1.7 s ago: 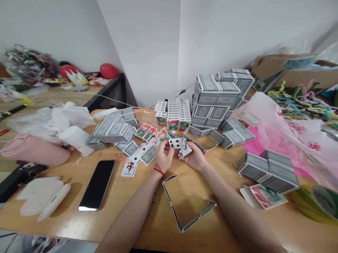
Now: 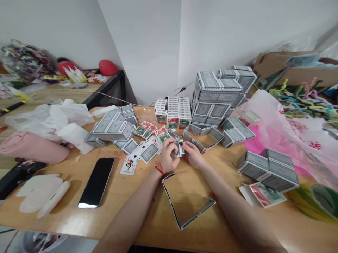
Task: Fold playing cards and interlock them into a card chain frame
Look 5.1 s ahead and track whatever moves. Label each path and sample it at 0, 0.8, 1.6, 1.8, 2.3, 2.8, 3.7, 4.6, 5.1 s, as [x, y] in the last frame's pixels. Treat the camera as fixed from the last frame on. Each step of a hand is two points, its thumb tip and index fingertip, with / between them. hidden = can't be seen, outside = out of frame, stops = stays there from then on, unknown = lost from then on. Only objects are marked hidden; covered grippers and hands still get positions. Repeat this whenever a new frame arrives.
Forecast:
left hand: [176, 157]/[176, 154] [174, 157]/[175, 155] [174, 156]/[175, 154] [175, 155]/[175, 155] [176, 156]/[174, 155] [177, 156]/[175, 156] [182, 159]/[179, 153] [174, 146]/[175, 150] [176, 149]/[173, 148]
right hand: [182, 145]/[184, 148] [179, 148]/[181, 150] [180, 147]/[180, 150] [180, 147]/[180, 150] [178, 147]/[180, 150] [180, 149]/[182, 150] [181, 148]/[185, 147] [176, 154]/[186, 140] [177, 152]/[186, 137]

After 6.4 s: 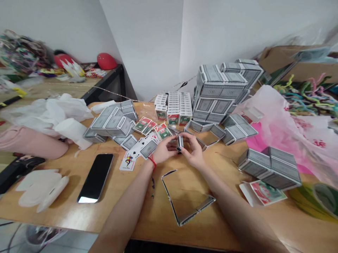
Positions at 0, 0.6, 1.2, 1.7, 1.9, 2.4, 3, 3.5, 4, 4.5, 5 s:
left hand: [180, 153]/[178, 138] [178, 151]/[179, 137] [175, 149]/[178, 135] [175, 148]/[177, 136] [175, 148]/[178, 136] [176, 148]/[178, 136] [176, 148]/[177, 133] [177, 143]/[173, 137] [170, 139]/[172, 139] [176, 140]/[175, 145] [176, 142]/[175, 148]
right hand: [180, 148]/[182, 135] [182, 145]/[182, 131] [182, 143]/[179, 134] [181, 143]/[176, 142] [181, 143]/[177, 144] [183, 142]/[178, 140] [181, 145]/[177, 138] [178, 146]/[178, 145] [177, 145]/[178, 149] [180, 142]/[179, 150] [181, 142]/[181, 152]

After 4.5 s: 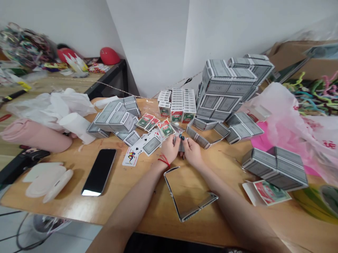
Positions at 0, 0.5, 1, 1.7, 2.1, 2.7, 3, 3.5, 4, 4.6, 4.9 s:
folded black-suit playing card: [180, 144] [180, 145] [181, 145] [181, 144] [182, 143] [183, 142] [184, 141] [182, 141] [180, 136] [177, 137] [178, 137]
chain of interlocked playing cards: [182, 219] [182, 219] [182, 219] [182, 219] [182, 219] [183, 215] [189, 186] [192, 170] [193, 168] [192, 169] [198, 184]
left hand: [179, 138]/[178, 142] [179, 139]/[177, 145] [180, 139]/[178, 146] [177, 137]/[177, 145] [178, 136]/[179, 141] [179, 138]/[180, 141] [179, 138]/[180, 141] [178, 137]/[179, 139] [180, 140]/[178, 129] [175, 136]/[175, 132] [175, 135]/[175, 131]
right hand: [183, 139]/[182, 147] [184, 139]/[184, 150] [186, 139]/[185, 148] [186, 139]/[187, 150] [184, 141]/[185, 148] [215, 204]/[209, 204] [209, 163]/[201, 164] [198, 143]/[191, 138] [195, 145]/[190, 135] [190, 141]/[187, 140] [189, 141]/[186, 140]

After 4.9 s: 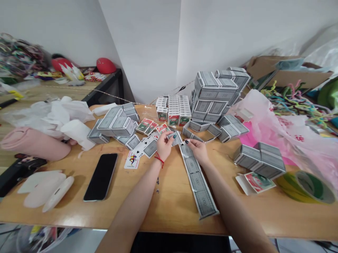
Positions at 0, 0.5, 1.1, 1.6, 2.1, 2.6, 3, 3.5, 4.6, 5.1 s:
left hand: [174, 137]/[173, 133] [172, 136]/[171, 133] [171, 135]/[169, 134] [171, 136]/[169, 135] [168, 135]/[167, 134] [170, 135]/[168, 135] [169, 136]/[168, 135] [167, 136]/[166, 136] [176, 141]/[175, 134] [170, 135]/[170, 130]
right hand: [187, 142]/[184, 141] [186, 142]/[182, 141] [185, 143]/[181, 141] [184, 144]/[179, 143] [184, 143]/[180, 141] [183, 144]/[178, 142] [181, 145]/[176, 144] [178, 146]/[174, 144] [181, 143]/[179, 140] [177, 151]/[175, 152]

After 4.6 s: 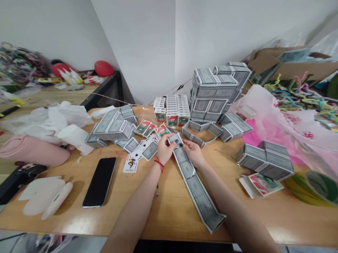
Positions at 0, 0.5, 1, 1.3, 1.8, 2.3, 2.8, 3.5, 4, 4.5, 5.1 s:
chain of interlocked playing cards: [194, 186] [193, 183] [192, 183] [192, 183] [191, 174] [193, 169] [192, 174] [187, 181] [185, 189] stops
left hand: [176, 142]/[174, 135] [168, 137]/[169, 132] [163, 134]/[168, 134] [165, 135]/[170, 134] [168, 140]/[172, 138] [162, 140]/[165, 137] [160, 136]/[164, 134] [162, 160]/[162, 155] [170, 153]/[177, 153] [166, 141]/[166, 135] [179, 132]/[183, 131]
right hand: [180, 145]/[178, 141] [176, 153]/[174, 154] [174, 154]/[173, 155] [174, 153]/[173, 155] [187, 140]/[178, 139] [192, 138]/[187, 138] [190, 145]/[186, 145] [197, 153]/[192, 147] [198, 161]/[194, 151] [207, 148]/[194, 148] [202, 149]/[193, 150]

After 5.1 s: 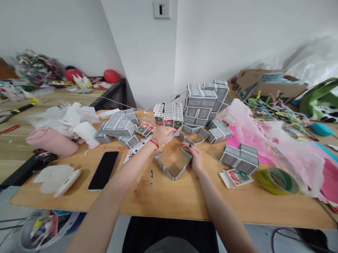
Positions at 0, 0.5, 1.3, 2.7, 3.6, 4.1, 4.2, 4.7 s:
chain of interlocked playing cards: [174, 178] [173, 178] [176, 170] [174, 173] [174, 176] [175, 177] [175, 176] [178, 175]
flat red-suit playing card: hidden [180, 142] [180, 148] [181, 148] [178, 150] [177, 153] stops
left hand: [173, 133]/[177, 132] [174, 137]/[177, 135] [165, 151]/[171, 146] [165, 146]/[166, 145] [165, 148]/[168, 146] [166, 146]/[170, 146] stops
right hand: [190, 147]/[184, 148] [186, 149]/[182, 147] [186, 153]/[189, 148] [185, 152]/[184, 153] [184, 154]/[181, 150] [186, 154]/[178, 151] [186, 155]/[177, 152] [182, 153]/[174, 150]

